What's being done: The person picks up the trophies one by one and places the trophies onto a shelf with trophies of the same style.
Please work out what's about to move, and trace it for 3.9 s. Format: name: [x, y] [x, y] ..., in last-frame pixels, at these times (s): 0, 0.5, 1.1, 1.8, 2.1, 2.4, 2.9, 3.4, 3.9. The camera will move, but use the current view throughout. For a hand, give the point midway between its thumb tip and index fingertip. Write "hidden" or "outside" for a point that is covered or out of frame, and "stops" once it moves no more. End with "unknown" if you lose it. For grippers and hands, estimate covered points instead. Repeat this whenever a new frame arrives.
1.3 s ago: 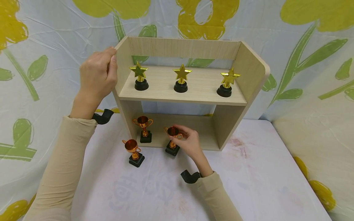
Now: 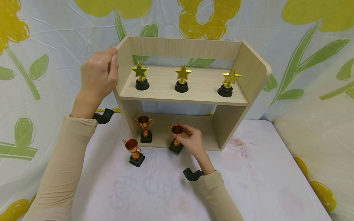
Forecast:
bronze cup trophy with black base: [177, 139] [177, 137] [177, 136] [177, 134] [176, 134] [176, 134] stops
right hand: [181, 131] [182, 129] [183, 126] [184, 126] [183, 127] [182, 127] [182, 126] [180, 124] [181, 123]

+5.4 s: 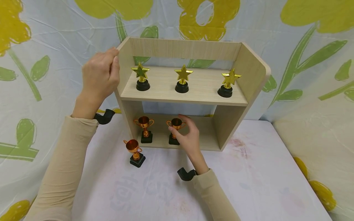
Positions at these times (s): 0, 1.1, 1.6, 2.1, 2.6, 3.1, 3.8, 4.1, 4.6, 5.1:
right hand: [180, 122] [169, 127] [164, 129] [160, 131] [153, 133] [145, 138] [137, 143] [135, 144] stops

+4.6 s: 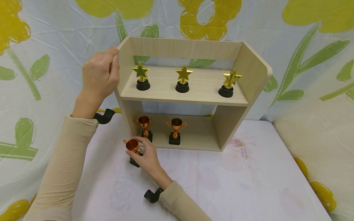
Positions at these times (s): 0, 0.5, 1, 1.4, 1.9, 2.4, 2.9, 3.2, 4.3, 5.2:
bronze cup trophy with black base: [135, 153] [135, 153] [137, 154] [139, 155] [144, 154] [149, 151] [152, 149] [155, 148] [162, 144] [168, 142]
right hand: [135, 145] [136, 146] [137, 147] [139, 148] [144, 146] [150, 143] [154, 141] [156, 140] [165, 135] [171, 131]

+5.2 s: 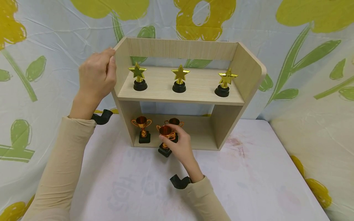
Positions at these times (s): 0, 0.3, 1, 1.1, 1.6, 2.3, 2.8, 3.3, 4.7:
bronze cup trophy with black base: [165, 141] [167, 140] [169, 139] [170, 139] [172, 138] [175, 136] [178, 135] [181, 134] [189, 132]
right hand: [169, 131] [171, 130] [174, 129] [174, 129] [176, 128] [179, 127] [183, 126] [185, 125] [195, 122]

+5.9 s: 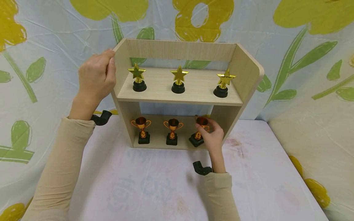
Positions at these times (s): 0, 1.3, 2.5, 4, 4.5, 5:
bronze cup trophy with black base: [199, 132] [208, 132] [207, 133] stops
right hand: [206, 122] [214, 122] stops

